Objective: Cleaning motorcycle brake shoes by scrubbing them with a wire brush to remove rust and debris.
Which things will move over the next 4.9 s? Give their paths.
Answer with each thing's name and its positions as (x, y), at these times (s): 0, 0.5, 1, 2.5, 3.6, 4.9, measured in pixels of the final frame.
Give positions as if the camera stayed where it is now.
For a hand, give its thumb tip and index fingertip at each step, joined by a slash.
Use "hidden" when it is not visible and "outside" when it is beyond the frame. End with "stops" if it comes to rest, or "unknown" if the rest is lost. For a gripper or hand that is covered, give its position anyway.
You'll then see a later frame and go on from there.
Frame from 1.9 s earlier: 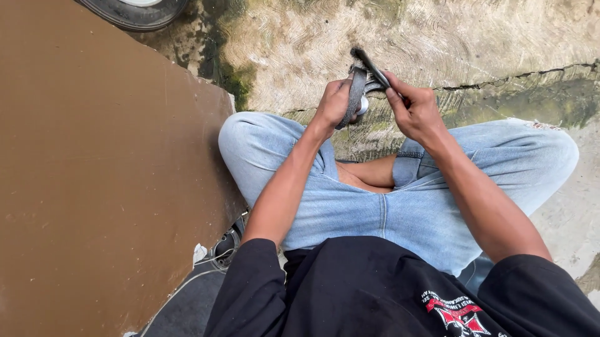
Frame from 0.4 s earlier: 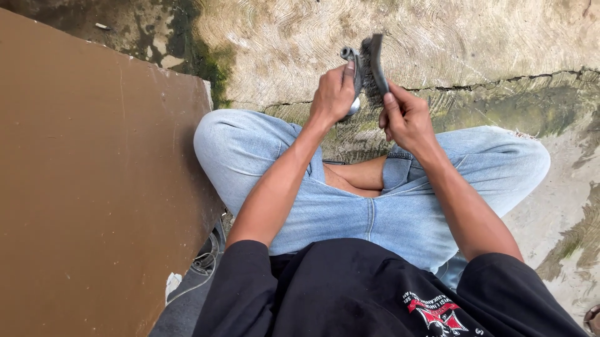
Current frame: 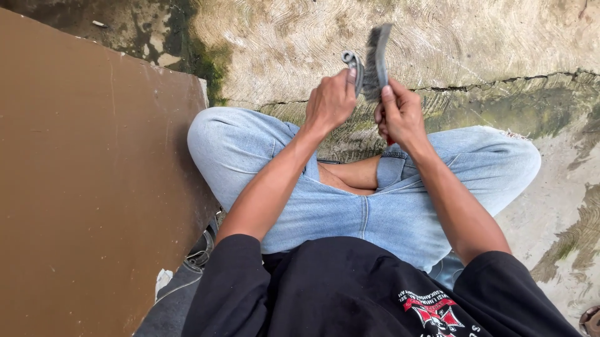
wire brush with red handle: (380, 67) (377, 69) (375, 69) (395, 56) (334, 52) (345, 56)
curved metal brake shoe: (356, 75) (354, 77) (354, 80) (340, 68) (329, 79) (330, 79)
left hand: (349, 71)/(353, 91) (345, 74)/(351, 93) (346, 77)/(350, 96) (337, 82)/(341, 59) (329, 92)/(326, 96) (329, 94)/(326, 96)
right hand: (388, 89)/(379, 73) (386, 91)/(377, 77) (385, 90)/(374, 81) (385, 76)/(392, 56) (346, 77)/(341, 55) (349, 71)/(350, 46)

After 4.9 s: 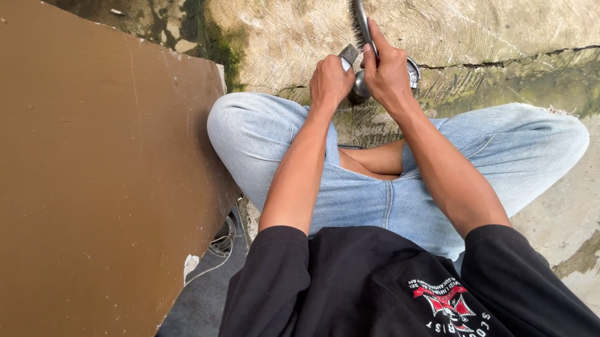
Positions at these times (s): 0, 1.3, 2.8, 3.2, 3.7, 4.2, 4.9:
wire brush with red handle: (364, 30) (365, 56) (363, 56) (356, 57) (345, 53) (341, 58) (341, 59)
curved metal brake shoe: (348, 56) (341, 56) (335, 54) (322, 52) (317, 52) stops
left hand: (347, 73)/(344, 76) (344, 69)/(341, 75) (339, 67)/(333, 76) (325, 65)/(318, 67) (321, 67)/(298, 53) (325, 72)/(306, 66) (328, 76)/(309, 70)
right hand: (368, 46)/(370, 18) (388, 81)/(380, 66) (388, 82)/(378, 65) (376, 79)/(367, 62) (362, 77)/(352, 62) (363, 80)/(350, 68) (361, 81)/(348, 69)

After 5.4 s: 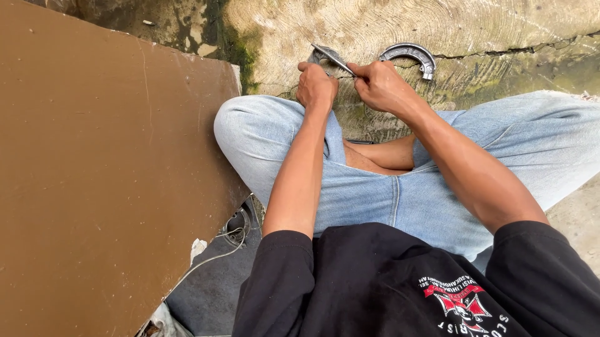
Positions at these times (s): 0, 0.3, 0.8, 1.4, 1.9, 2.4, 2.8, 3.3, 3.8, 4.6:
wire brush with red handle: (337, 61) (336, 62) (338, 58) (339, 59) (337, 64) (337, 60) (336, 59) (343, 55) (419, 14) (405, 15)
curved metal brake shoe: (318, 55) (317, 56) (319, 56) (318, 55) (318, 55) (319, 55) (319, 56) (319, 51) (344, 26) (369, 29)
left hand: (332, 79)/(312, 72) (332, 78)/(312, 72) (330, 83)/(313, 72) (332, 79)/(313, 72) (332, 80)/(314, 74) (332, 80)/(314, 73) (334, 82)/(314, 74) (326, 58)/(314, 66) (334, 44)/(336, 39) (363, 33)/(368, 38)
right hand: (362, 81)/(350, 71) (364, 84)/(349, 71) (358, 79)/(350, 72) (357, 82)/(350, 73) (359, 84)/(349, 75) (358, 80)/(349, 73) (355, 82)/(346, 81) (359, 76)/(352, 62) (427, 25)/outside (403, 34)/(399, 33)

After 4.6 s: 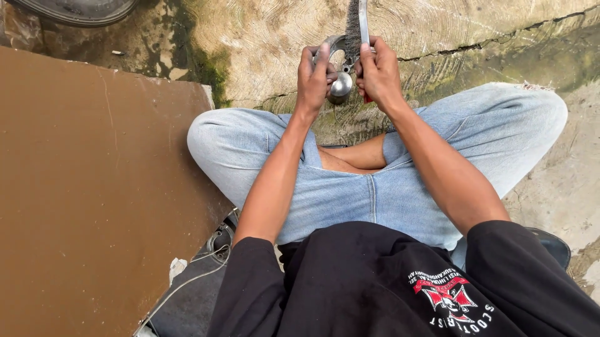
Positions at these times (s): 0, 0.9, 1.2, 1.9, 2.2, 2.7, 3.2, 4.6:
wire brush with red handle: (360, 30) (350, 30) (352, 26) (372, 25) (370, 26) (365, 26) (371, 25) (352, 29)
right hand: (361, 47)/(357, 46) (351, 52)/(351, 59) (355, 47)/(352, 51) (371, 43)/(368, 34) (368, 44)/(365, 37) (363, 44)/(361, 35) (367, 43)/(363, 36) (351, 49)/(350, 39)

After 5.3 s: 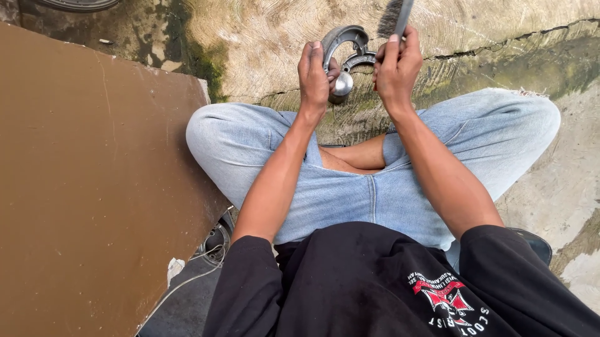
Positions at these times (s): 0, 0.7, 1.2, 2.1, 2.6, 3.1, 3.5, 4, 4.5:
wire brush with red handle: (398, 22) (383, 24) (380, 25) (368, 30) (367, 28) (360, 34) (369, 27) (384, 23) (376, 27)
curved metal brake shoe: (333, 38) (348, 45) (346, 44) (342, 45) (342, 46) (340, 51) (343, 48) stops
left hand: (317, 45)/(330, 49) (338, 52)/(344, 56) (336, 52)/(341, 58) (334, 51)/(340, 57) (332, 52)/(337, 60) (331, 53)/(336, 61) (333, 51)/(339, 58) (332, 53)/(337, 60) (335, 52)/(342, 58)
right hand: (391, 36)/(390, 26) (373, 39)/(372, 32) (366, 42)/(367, 33) (357, 48)/(359, 42) (358, 46)/(359, 35) (353, 54)/(354, 43) (360, 44)/(363, 36) (371, 42)/(370, 41) (362, 45)/(363, 41)

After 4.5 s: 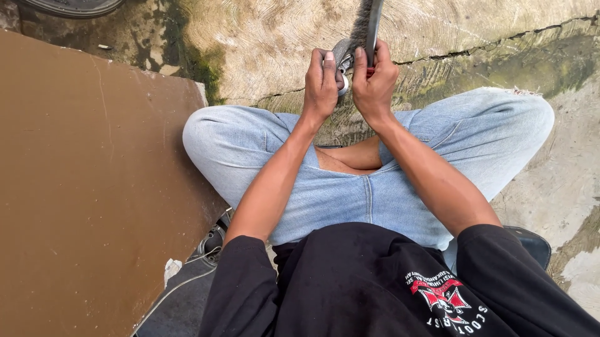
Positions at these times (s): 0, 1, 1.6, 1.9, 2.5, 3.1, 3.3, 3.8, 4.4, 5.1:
wire brush with red handle: (369, 31) (366, 33) (376, 28) (377, 27) (350, 41) (359, 33) (360, 32) (349, 38) (370, 25) (377, 26)
curved metal brake shoe: (341, 49) (339, 51) (340, 49) (341, 49) (333, 58) (336, 55) (336, 55) (332, 56) (336, 51) (335, 48)
left hand: (330, 55)/(337, 61) (329, 57)/(335, 63) (328, 57)/(335, 63) (329, 57)/(335, 63) (324, 55)/(330, 66) (345, 75)/(342, 51) (342, 76)/(343, 56) (341, 74)/(337, 55) (342, 70)/(336, 54) (339, 66)/(335, 54)
right hand: (357, 49)/(357, 44) (355, 52)/(357, 48) (364, 45)/(364, 42) (364, 45)/(363, 43) (343, 65)/(344, 55) (351, 53)/(353, 47) (352, 51)/(353, 43) (345, 58)/(345, 52) (360, 43)/(359, 41) (365, 43)/(363, 42)

